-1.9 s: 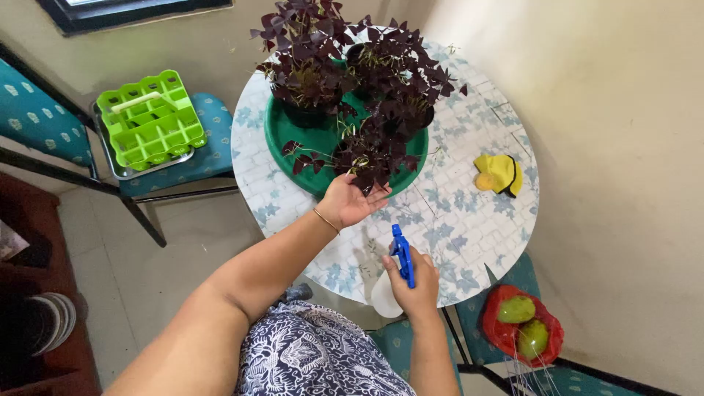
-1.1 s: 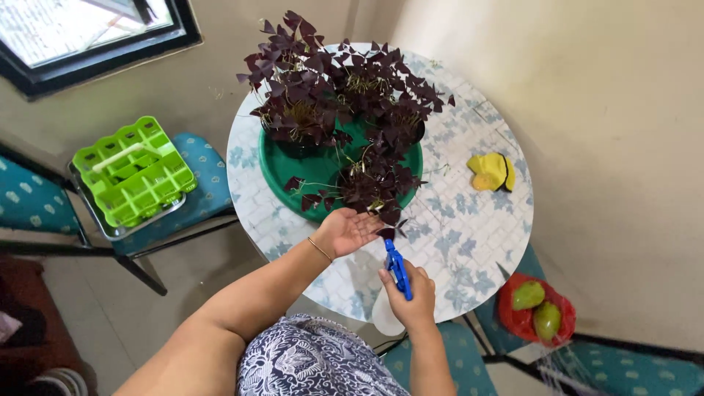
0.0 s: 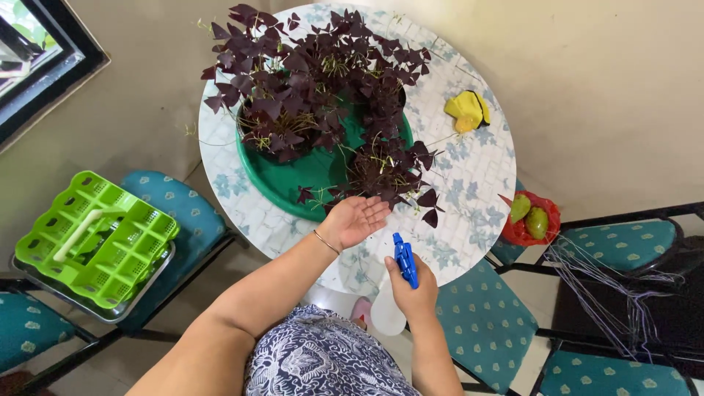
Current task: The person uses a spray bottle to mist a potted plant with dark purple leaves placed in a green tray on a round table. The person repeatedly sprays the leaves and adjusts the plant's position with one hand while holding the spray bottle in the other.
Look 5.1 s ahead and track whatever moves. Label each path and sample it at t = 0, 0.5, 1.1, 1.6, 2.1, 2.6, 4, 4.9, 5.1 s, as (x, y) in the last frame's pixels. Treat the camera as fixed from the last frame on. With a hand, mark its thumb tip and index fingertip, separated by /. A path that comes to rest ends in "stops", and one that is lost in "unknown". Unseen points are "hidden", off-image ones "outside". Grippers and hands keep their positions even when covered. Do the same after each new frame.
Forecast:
white spray bottle with blue trigger: (396, 291) (406, 272) (398, 267) (402, 265) (406, 265) (407, 265) (403, 257) (400, 251) (402, 251)
small potted purple oxalis: (382, 172) (382, 172) (378, 174) (374, 157) (378, 161) (378, 161) (378, 161) (375, 154) (377, 155)
large potted purple oxalis: (277, 110) (277, 110) (277, 110) (277, 110) (277, 110) (266, 129) (268, 149) (263, 143) (263, 143)
left hand: (362, 198)/(378, 196) (352, 216)/(351, 214) (349, 206)/(352, 202) (362, 198)/(363, 193) (287, 217)/(291, 210) (252, 173)/(244, 167) (273, 189)/(279, 187) (343, 172)/(333, 168) (340, 171)/(340, 169)
right hand: (384, 258)/(395, 267) (400, 251)/(407, 254) (397, 261)/(399, 242) (397, 259)/(400, 239) (402, 258)/(408, 239) (405, 257)/(410, 239) (402, 247)/(406, 230) (397, 240)/(401, 224) (398, 241)/(402, 225)

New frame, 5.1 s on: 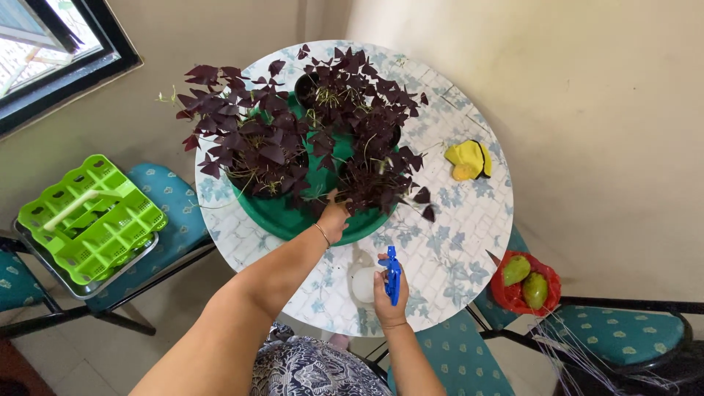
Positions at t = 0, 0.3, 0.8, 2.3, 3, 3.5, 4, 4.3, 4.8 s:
white spray bottle with blue trigger: (378, 282) (379, 283) (349, 282) (317, 278) (328, 275) (317, 276) (281, 268) (273, 267) (263, 260)
left hand: (338, 193)/(339, 191) (355, 220)/(351, 208) (284, 238)/(285, 231) (293, 205)/(293, 196) (296, 206)/(295, 193) (288, 220)/(286, 206) (249, 211)/(258, 204) (231, 196)/(243, 190) (233, 178)/(239, 170)
right hand: (377, 271)/(383, 256) (376, 270)/(382, 260) (347, 270)/(346, 258) (308, 254)/(313, 247) (316, 254)/(324, 251) (311, 257)/(315, 251) (277, 253)/(280, 243) (268, 249)/(272, 242) (253, 236)/(267, 245)

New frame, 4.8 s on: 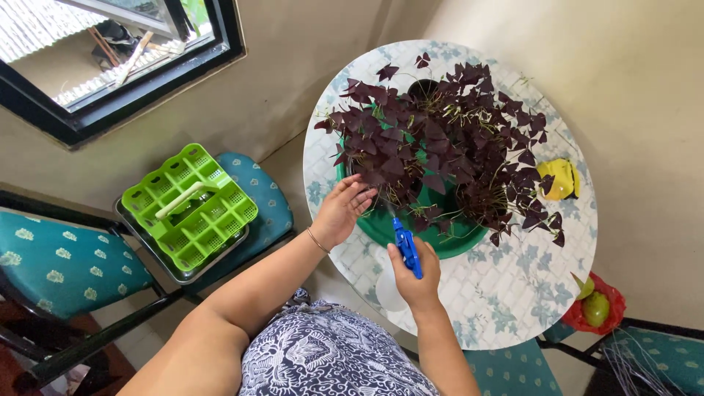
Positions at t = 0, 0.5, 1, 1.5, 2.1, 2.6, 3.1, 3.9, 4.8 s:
white spray bottle with blue trigger: (398, 273) (399, 272) (402, 270) (400, 279) (404, 280) stops
left hand: (355, 183)/(358, 175) (356, 181)/(360, 170) (363, 188)/(365, 178) (363, 186)/(365, 186) (366, 191)/(367, 180) (367, 187)/(366, 175) (375, 178)/(374, 152) (386, 181)/(390, 163) (317, 167)/(320, 158)
right hand: (388, 248)/(400, 258) (386, 249)/(393, 246) (391, 251)/(401, 247) (387, 255)/(400, 260) (395, 255)/(407, 258) (392, 258)/(402, 260) (397, 254)/(409, 260) (407, 253)/(413, 260) (398, 257)/(412, 268)

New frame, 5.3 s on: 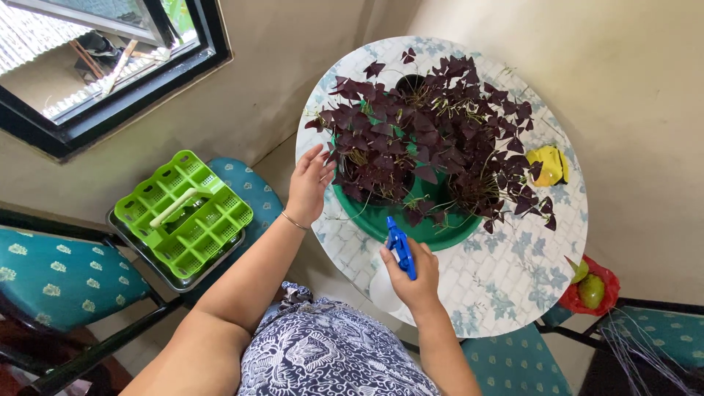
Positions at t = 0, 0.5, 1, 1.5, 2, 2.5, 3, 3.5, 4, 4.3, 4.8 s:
white spray bottle with blue trigger: (394, 272) (389, 264) (387, 261) (393, 263) (406, 268) (427, 274) (439, 280) (436, 277) (435, 276) (433, 278) (426, 282)
left hand: (321, 159)/(320, 145) (342, 163)/(343, 148) (343, 148)/(346, 132) (352, 150)/(358, 136) (342, 150)/(348, 132) (397, 168)/(403, 146) (416, 154)/(415, 139) (398, 154)/(406, 145) (394, 160)/(402, 153) (392, 161)/(398, 154) (396, 164)/(402, 159)
right hand: (378, 251)/(390, 250) (372, 239)/(392, 253) (375, 237)/(384, 235) (379, 239)/(391, 243) (399, 244)/(407, 249) (425, 249)/(431, 243) (436, 252)/(440, 258) (426, 253)/(432, 251) (426, 252)/(432, 251) (428, 253)/(433, 258) (413, 259)/(421, 257)

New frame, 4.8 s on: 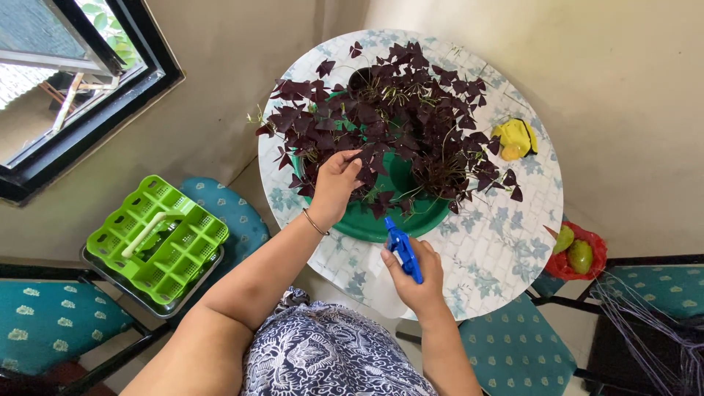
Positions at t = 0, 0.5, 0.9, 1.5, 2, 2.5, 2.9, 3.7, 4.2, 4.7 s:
white spray bottle with blue trigger: (396, 275) (403, 274) (404, 273) (414, 273) (433, 261) (448, 256) (449, 252) (447, 251) (444, 253) (440, 250)
left hand: (355, 161)/(361, 155) (357, 162)/(361, 154) (353, 159)/(356, 152) (352, 156)/(356, 157) (369, 156)/(368, 141) (411, 163)/(386, 158) (403, 148)/(387, 145) (378, 151)/(375, 154) (387, 155)/(377, 151) (404, 169)/(391, 145)
right hand: (379, 254)/(389, 251) (388, 250)/(403, 259) (389, 251)/(402, 259) (400, 250)/(410, 251) (422, 237)/(424, 232) (439, 226)/(440, 229) (439, 226)/(444, 233) (438, 227)/(443, 233) (433, 227)/(437, 234) (430, 227)/(431, 218)

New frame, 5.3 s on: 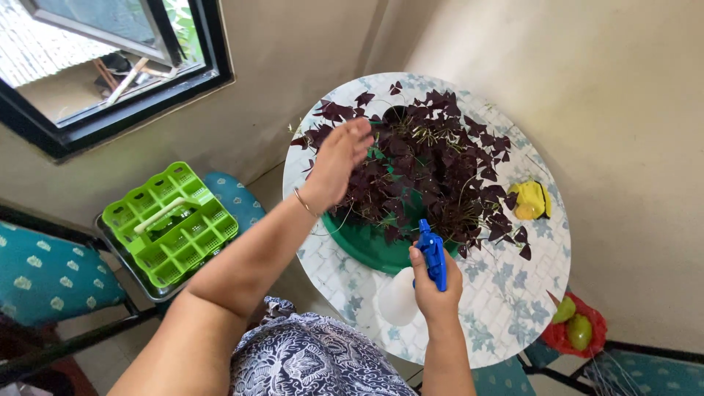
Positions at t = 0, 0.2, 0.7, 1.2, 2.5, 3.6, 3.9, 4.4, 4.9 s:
white spray bottle with blue trigger: (415, 278) (413, 277) (401, 270) (396, 264) (397, 267) (367, 238) (364, 236) (359, 239) (359, 240)
left hand: (360, 135)/(371, 128) (360, 99)/(375, 106) (412, 92)/(407, 123) (430, 111)/(408, 150) (419, 116)/(404, 148) (344, 60)/(365, 119) (338, 56)/(365, 116) (335, 60)/(364, 116) (330, 60)/(365, 110)
right hand: (412, 250)/(415, 247) (412, 246)/(415, 246) (405, 238)/(406, 243) (400, 234)/(402, 246) (397, 236)/(400, 249) (365, 209)/(370, 216) (360, 208)/(366, 209) (350, 213)/(363, 209) (357, 216)/(362, 225)

